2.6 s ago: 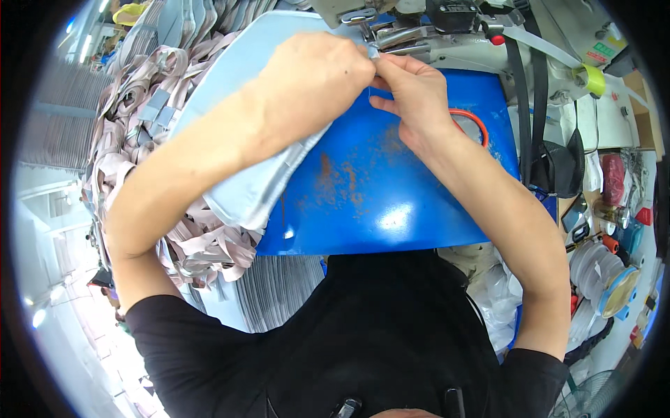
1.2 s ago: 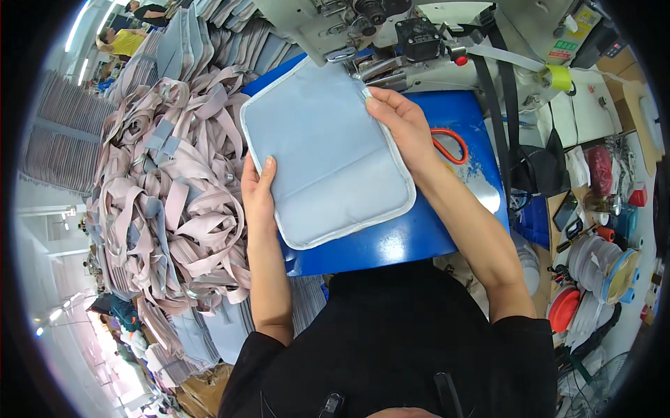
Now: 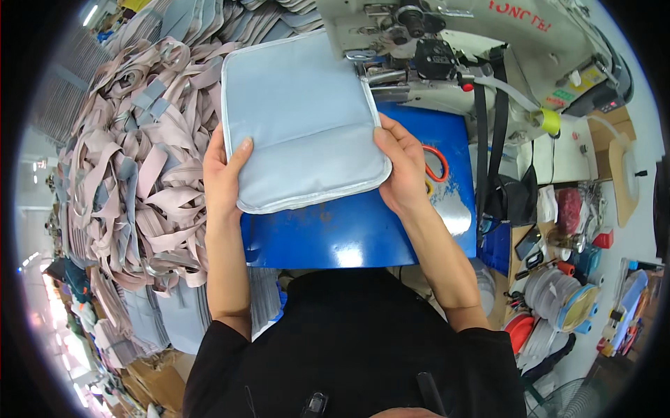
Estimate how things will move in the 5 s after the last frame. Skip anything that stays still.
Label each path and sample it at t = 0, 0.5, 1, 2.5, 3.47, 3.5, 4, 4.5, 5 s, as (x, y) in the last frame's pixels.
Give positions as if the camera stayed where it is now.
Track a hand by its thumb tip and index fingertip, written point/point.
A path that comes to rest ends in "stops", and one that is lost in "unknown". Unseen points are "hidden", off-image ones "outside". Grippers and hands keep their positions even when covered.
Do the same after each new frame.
light blue fabric pouch panel: (301, 123) (300, 84) (307, 100) (287, 124) (179, 15) stops
red and yellow handled scissors: (429, 164) (429, 164) (429, 164) (394, 144) (386, 148) (384, 149) (385, 150) (374, 154) (374, 155)
tangled bunch of pink zipper loops: hidden hidden hidden (98, 142) (98, 142) (98, 142) (95, 152) (81, 184) (84, 228)
left hand: (251, 140)/(242, 115) (244, 95)/(237, 78) (266, 141)/(250, 116) (249, 158)/(228, 130) (56, 162)/(55, 159) (59, 162)/(58, 159) (53, 147)/(52, 152) unknown
right hand: (379, 131)/(366, 115) (568, 79)/(576, 67) (630, 81)/(621, 72) (376, 159)/(384, 133) (396, 169)/(393, 141) (396, 167)/(392, 139) (397, 166)/(395, 144) (384, 164)/(383, 140) (136, 111)/(126, 76)

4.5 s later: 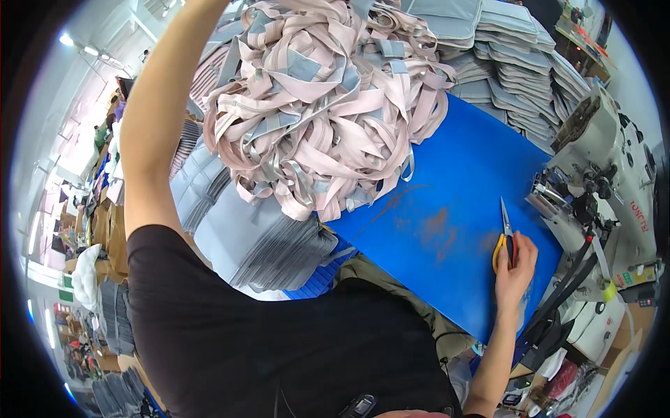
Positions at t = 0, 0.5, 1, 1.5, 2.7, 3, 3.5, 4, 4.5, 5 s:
pink zipper loop with gray patch: hidden (449, 67) (532, 116) (449, 238) (447, 232) (448, 229) (451, 228) (497, 178) (491, 206) (484, 230)
blue panel with gray mesh pocket: hidden hidden hidden hidden hidden hidden (224, 36) (397, 103) (449, 252) (438, 262)
tangled bunch of pink zipper loops: (298, 42) (298, 71) (341, 27) (346, 33) (311, 2) (307, 34) (319, 35) stops
left hand: outside (513, 50)/(531, 39) (317, 30)/(326, 4) (356, 51)/(355, 17) outside (238, 72)/(231, 65) (207, 57)/(207, 55) (427, 213)/(437, 181) (490, 248)/(489, 227) (470, 220)/(463, 203)
right hand: (508, 250)/(519, 234) (484, 83)/(481, 49) (652, 227)/(646, 160) (496, 277)/(510, 250) (482, 280)/(486, 262) (487, 274)/(491, 255) (497, 273)/(514, 247) (516, 219)/(494, 188) (478, 263)/(479, 251) (482, 258)/(487, 249)

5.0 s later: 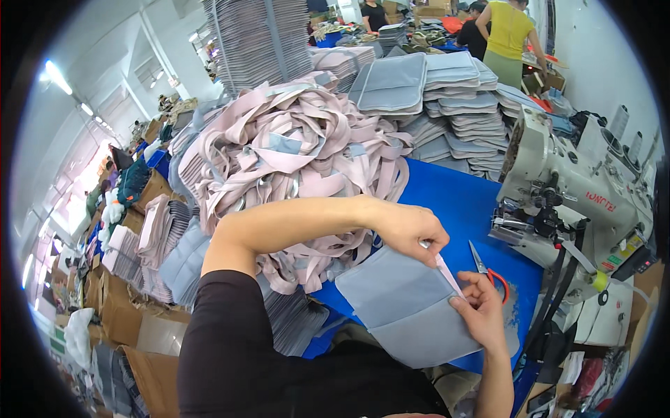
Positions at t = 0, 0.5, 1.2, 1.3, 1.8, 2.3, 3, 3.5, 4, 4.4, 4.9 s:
pink zipper loop with gray patch: (447, 274) (445, 273) (445, 272) (445, 272) (445, 272) (460, 263) hidden hidden hidden hidden (476, 291)
blue panel with gray mesh pocket: (410, 310) (421, 312) (423, 308) (423, 308) (422, 309) (434, 296) (446, 253) (446, 252) (448, 241) (456, 237) (468, 224)
left hand: (430, 268)/(422, 255) (417, 263)/(414, 253) (421, 264)/(433, 255) (420, 265)/(433, 257) (419, 264)/(424, 260) (444, 240)/(443, 233) (483, 198)/(499, 192) (484, 190)/(498, 186) (490, 183)/(502, 180) (470, 232)/(492, 204) (433, 248)/(478, 254)
right hand: (452, 298)/(455, 290) (456, 308)/(458, 305) (454, 307)/(454, 298) (453, 307)/(453, 301) (452, 310)/(454, 307) (464, 296)/(462, 286) (490, 243)/(483, 239) (493, 238)/(486, 235) (497, 233)/(490, 231) (502, 234)/(492, 231) (487, 268)/(484, 255)

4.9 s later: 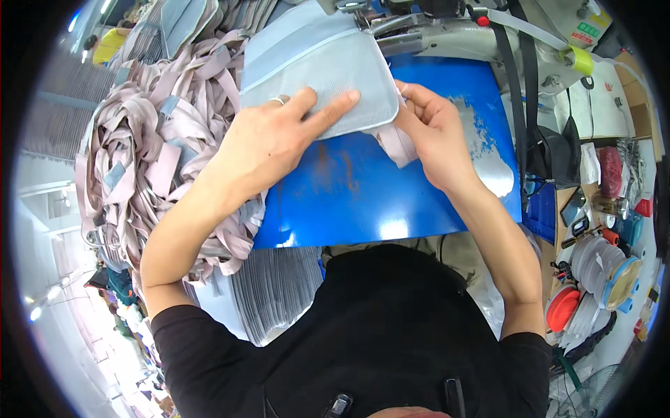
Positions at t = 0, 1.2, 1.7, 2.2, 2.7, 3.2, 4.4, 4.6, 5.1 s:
pink zipper loop with gray patch: (396, 143) (376, 97) (378, 63) (389, 125) (357, 89) hidden (350, 124) (343, 109) (353, 113)
blue panel with gray mesh pocket: (317, 71) (276, 90) (338, 98) (301, 66) (334, 36) (307, 125) (310, 61) (313, 48) (351, 41)
left hand: (297, 130)/(358, 97) (345, 79)/(361, 52) (347, 161)/(370, 106) (302, 115)/(353, 86) (290, 62)/(317, 44) (358, 83)/(361, 65) (288, 108)/(358, 81) (289, 77)/(350, 54) (316, 72)/(329, 54)
right hand: (389, 104)/(379, 89) (369, 59)/(362, 53) (375, 75)/(365, 63) (384, 84)/(372, 67) (371, 58)/(364, 55) (370, 59)/(363, 51) (380, 84)/(369, 68) (372, 66)/(365, 51) (374, 57)/(368, 50)

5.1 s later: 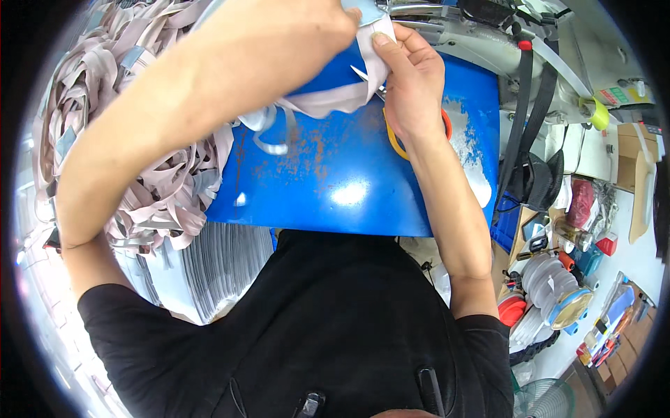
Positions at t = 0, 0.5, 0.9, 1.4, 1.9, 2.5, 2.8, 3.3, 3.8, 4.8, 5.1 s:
pink zipper loop with gray patch: (340, 96) (383, 79) (378, 50) (387, 68) (371, 58) (354, 48) (351, 52) (347, 54) (363, 44) hidden hidden
blue panel with gray mesh pocket: (361, 13) (305, 44) (320, 50) (319, 60) (304, 40) (336, 7) (325, 5) (278, 74) (286, 70) (343, 117) (341, 108)
left hand: (309, 41)/(330, 22) (363, 104)/(380, 36) (305, 110)/(343, 70) (342, 115)/(381, 95) (366, 96)/(393, 75) (340, 30)/outside (314, 46)/(366, 13) (326, 28)/(367, 20) (341, 31)/(366, 11) (380, 40)/(372, 26) (342, 68)/(367, 33)
right hand: (380, 36)/(374, 27) (387, 100)/(386, 66) (367, 114)/(373, 109) (387, 90)/(392, 66) (383, 75)/(376, 58) (381, 22)/(387, 22) (375, 22)/(384, 24) (374, 51)/(373, 40) (372, 30)/(371, 28) (384, 30)/(371, 32) (382, 68)/(376, 55)

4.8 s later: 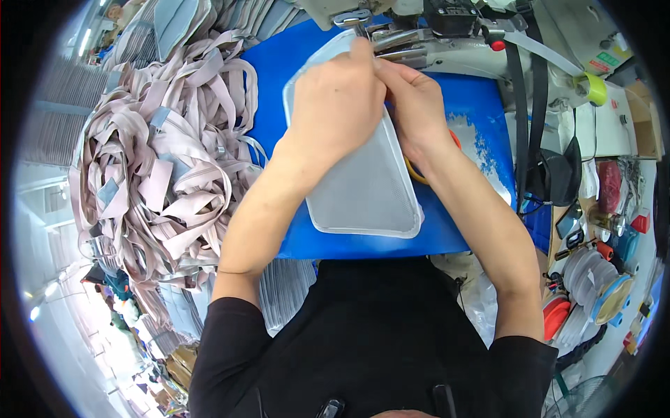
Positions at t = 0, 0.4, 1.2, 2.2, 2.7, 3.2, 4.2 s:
red and yellow handled scissors: (421, 162) (421, 162) (421, 162) (421, 162) (421, 162) (421, 162) (410, 151)
blue panel with gray mesh pocket: (356, 152) (352, 144) (336, 126) (319, 128) (300, 79) (296, 60) (298, 106)
left hand: (374, 76)/(364, 64) (346, 109)/(360, 73) (286, 133)/(270, 106) (247, 127)/(232, 96) (236, 66)/(223, 46) (246, 71)/(253, 59) (269, 134)/(265, 123)
right hand: (376, 65)/(367, 68) (381, 101)/(376, 89) (399, 63)/(381, 70) (385, 99)/(368, 86) (384, 78)/(369, 64) unknown

